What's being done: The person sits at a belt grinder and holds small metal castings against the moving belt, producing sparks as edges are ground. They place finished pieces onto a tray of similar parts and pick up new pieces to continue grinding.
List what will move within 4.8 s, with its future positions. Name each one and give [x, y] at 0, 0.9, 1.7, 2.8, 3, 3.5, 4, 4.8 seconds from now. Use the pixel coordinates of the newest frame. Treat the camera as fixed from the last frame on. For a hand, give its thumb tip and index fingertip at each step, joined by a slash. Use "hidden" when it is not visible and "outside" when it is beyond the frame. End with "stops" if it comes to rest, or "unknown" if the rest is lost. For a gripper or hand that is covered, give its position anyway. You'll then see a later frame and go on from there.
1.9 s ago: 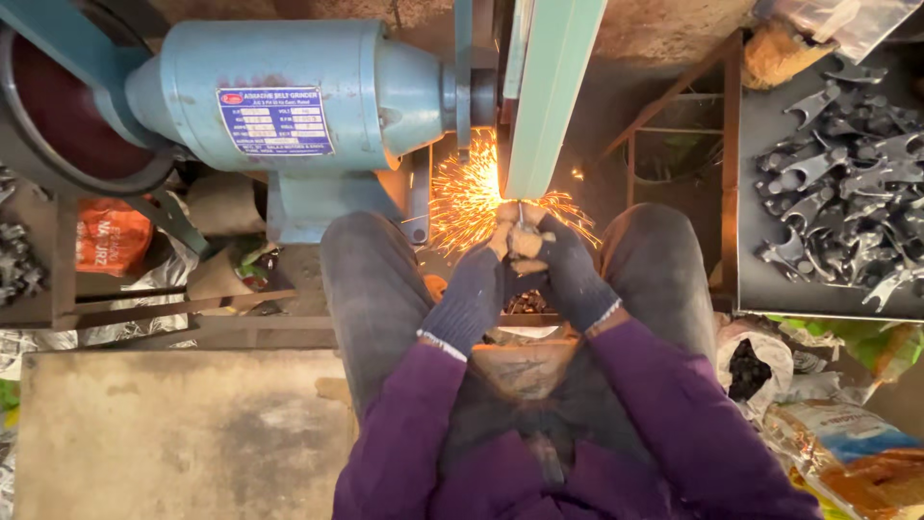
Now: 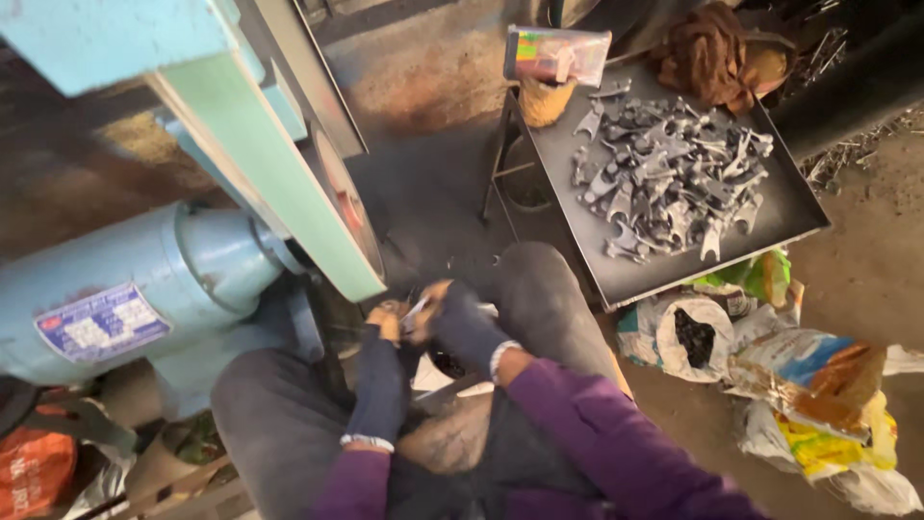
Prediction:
forked metal casting: [416, 313] [397, 278] [364, 304] [374, 303] [376, 298] [392, 295] [367, 301] [394, 312]
left hand: [394, 320]/[406, 322] [403, 297]/[408, 293] [346, 312]/[350, 305] [377, 307]/[381, 303] [374, 303]/[377, 300] [381, 302]/[385, 294] [346, 308]/[353, 305] [395, 328]/[404, 328]
right hand: [420, 318]/[425, 290] [399, 267]/[393, 242] [370, 311]/[377, 309] [393, 318]/[386, 325] [393, 326]/[381, 327] [417, 304]/[413, 293] [369, 307]/[378, 306] [391, 354]/[374, 308]

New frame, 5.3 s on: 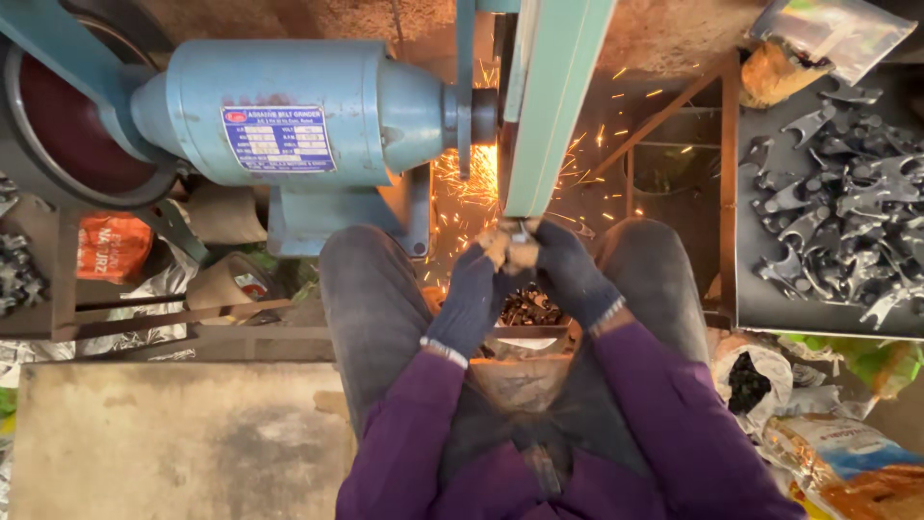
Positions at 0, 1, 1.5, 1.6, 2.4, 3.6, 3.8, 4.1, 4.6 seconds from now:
forked metal casting: [758, 152] [758, 152] [758, 152] [758, 152] [507, 279] [535, 234] [515, 226] [514, 221] [503, 244]
left hand: [500, 237]/[515, 235] [501, 226]/[526, 234] [510, 236]/[510, 232] [523, 242]/[520, 242] [489, 250]/[496, 258] [520, 244]/[521, 228] [497, 227]/[500, 214] [492, 221]/[488, 214] [483, 237]/[492, 239]
right hand: [514, 252]/[498, 223] [515, 232]/[509, 228] [529, 236]/[525, 226] [556, 237]/[557, 224] [508, 304]/[509, 271] [542, 248]/[541, 245] [519, 237]/[511, 248] [514, 229]/[520, 226] [524, 249]/[527, 237]

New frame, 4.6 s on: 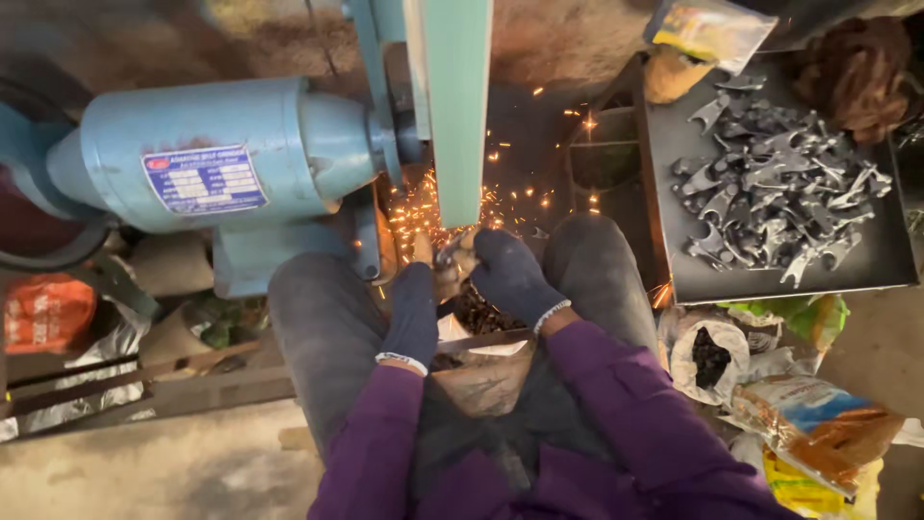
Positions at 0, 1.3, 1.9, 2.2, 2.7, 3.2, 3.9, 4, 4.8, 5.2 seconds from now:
forked metal casting: [449, 256] [466, 234] [455, 232] [439, 232] [448, 247] [462, 249] [467, 267] [470, 272] [460, 243] [468, 241]
left hand: [430, 251]/[440, 253] [467, 238]/[473, 238] [443, 234]/[444, 229] [427, 240]/[423, 235] [430, 252]/[440, 246] [443, 254]/[455, 256] [453, 266]/[465, 270] [451, 269]/[467, 275] [453, 233]/[473, 239] [461, 248]/[460, 244]
right hand: [468, 258]/[471, 247] [485, 230]/[481, 233] [460, 241]/[461, 238] [447, 243]/[452, 243] [454, 247]/[453, 243] [455, 277]/[442, 241] [461, 308]/[471, 245] [457, 312]/[454, 249] [454, 255]/[450, 241] [479, 243]/[477, 237]

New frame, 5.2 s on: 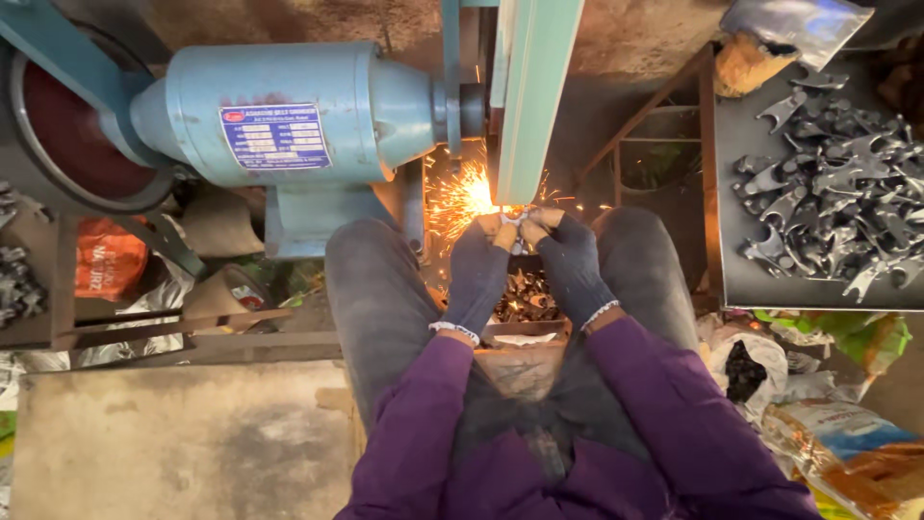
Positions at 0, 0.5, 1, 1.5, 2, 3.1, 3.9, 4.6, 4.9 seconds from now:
forked metal casting: [517, 222] [513, 255] hidden hidden hidden hidden hidden hidden hidden
forked metal casting: [759, 179] [673, 208] [587, 236] [502, 264] [538, 205] [489, 213] [539, 216] [502, 215] [524, 218]
left hand: [507, 229]/[506, 226] [535, 264]/[512, 239] [546, 268]/[538, 261] [484, 234]/[513, 242] [530, 223]/[533, 215] [476, 219]/[478, 214] [537, 207]/[544, 226] [499, 214]/[503, 220] [519, 219]/[523, 219]
right hand: [526, 226]/[524, 220] [694, 167]/[708, 136] [726, 124]/[744, 100] [511, 281]/[507, 259] [548, 210]/[554, 193] [492, 222]/[497, 223] [545, 223]/[540, 245] [506, 243]/[499, 239] [545, 203]/[541, 200]

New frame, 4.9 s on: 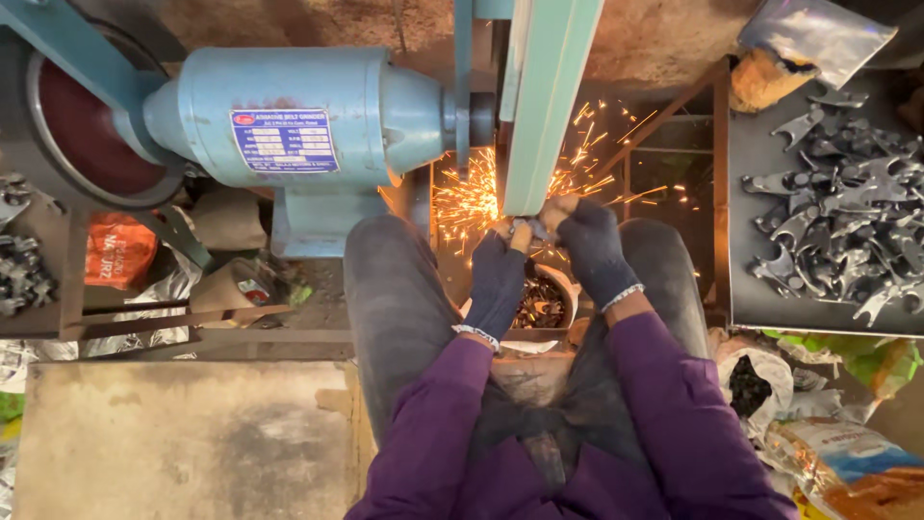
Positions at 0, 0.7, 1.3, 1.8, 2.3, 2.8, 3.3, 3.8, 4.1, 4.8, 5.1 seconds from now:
forked metal casting: [530, 227] [500, 219] [502, 240] [518, 235] [512, 248] [516, 253] [515, 230] [519, 235] [527, 251] hidden hidden
forked metal casting: [770, 183] [770, 183] [770, 183] [770, 183] [770, 183] [770, 183] [770, 183] [770, 183] [770, 183] [510, 257] [518, 243]
left hand: [524, 228]/[529, 229] [487, 221]/[488, 223] [485, 235]/[498, 236] [497, 242]/[511, 245] [510, 267]/[513, 269] [498, 246]/[525, 255] [502, 227]/[529, 236] [509, 237]/[506, 230] [533, 258]/[527, 247] [491, 253]/[497, 257] [502, 253]/[503, 235]
right hand: [552, 213]/[548, 209] [503, 230]/[508, 232] [512, 245]/[511, 237] [516, 257]/[497, 231] [507, 299]/[505, 244] [512, 271]/[494, 241] [513, 231]/[503, 227] [525, 235]/[522, 227] [609, 212]/[615, 192] [520, 270]/[541, 242] [524, 258]/[518, 262]

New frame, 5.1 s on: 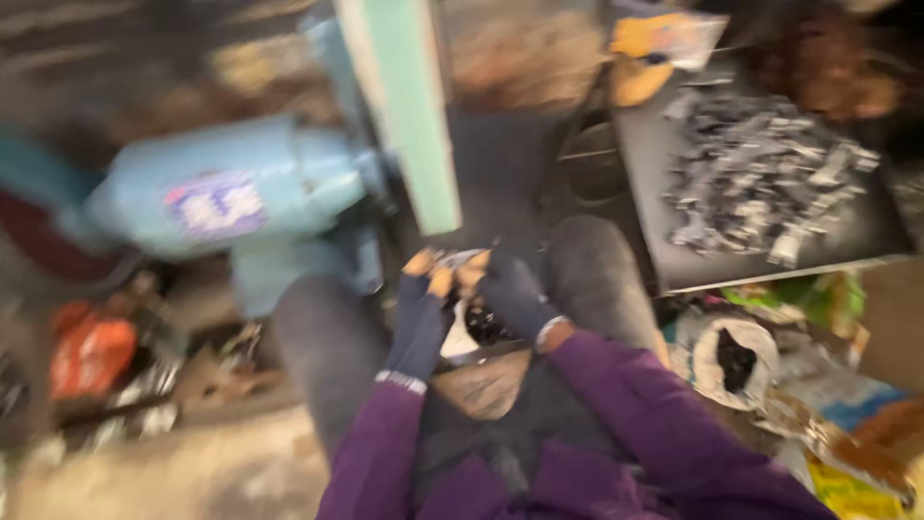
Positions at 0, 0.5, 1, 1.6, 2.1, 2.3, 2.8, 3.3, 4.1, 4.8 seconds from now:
forked metal casting: [459, 261] [479, 221] [459, 249] [434, 244] [464, 271] [478, 241] [446, 245] [470, 244] [422, 248] [455, 266]
left hand: [443, 273]/[441, 256] [479, 241]/[486, 235] [443, 256]/[444, 245] [418, 248]/[423, 239] [454, 256]/[454, 254] [475, 236]/[485, 250] [443, 245]/[449, 249] [457, 247]/[461, 244] [414, 254]/[418, 255] [439, 273]/[452, 276]
right hand: [464, 274]/[462, 279] [489, 221]/[489, 201] [466, 258]/[465, 266] [435, 252]/[442, 253] [475, 271]/[475, 284] [488, 245]/[483, 257] [455, 270]/[446, 275] [490, 230]/[485, 231] [431, 259]/[435, 255] [448, 298]/[435, 256]

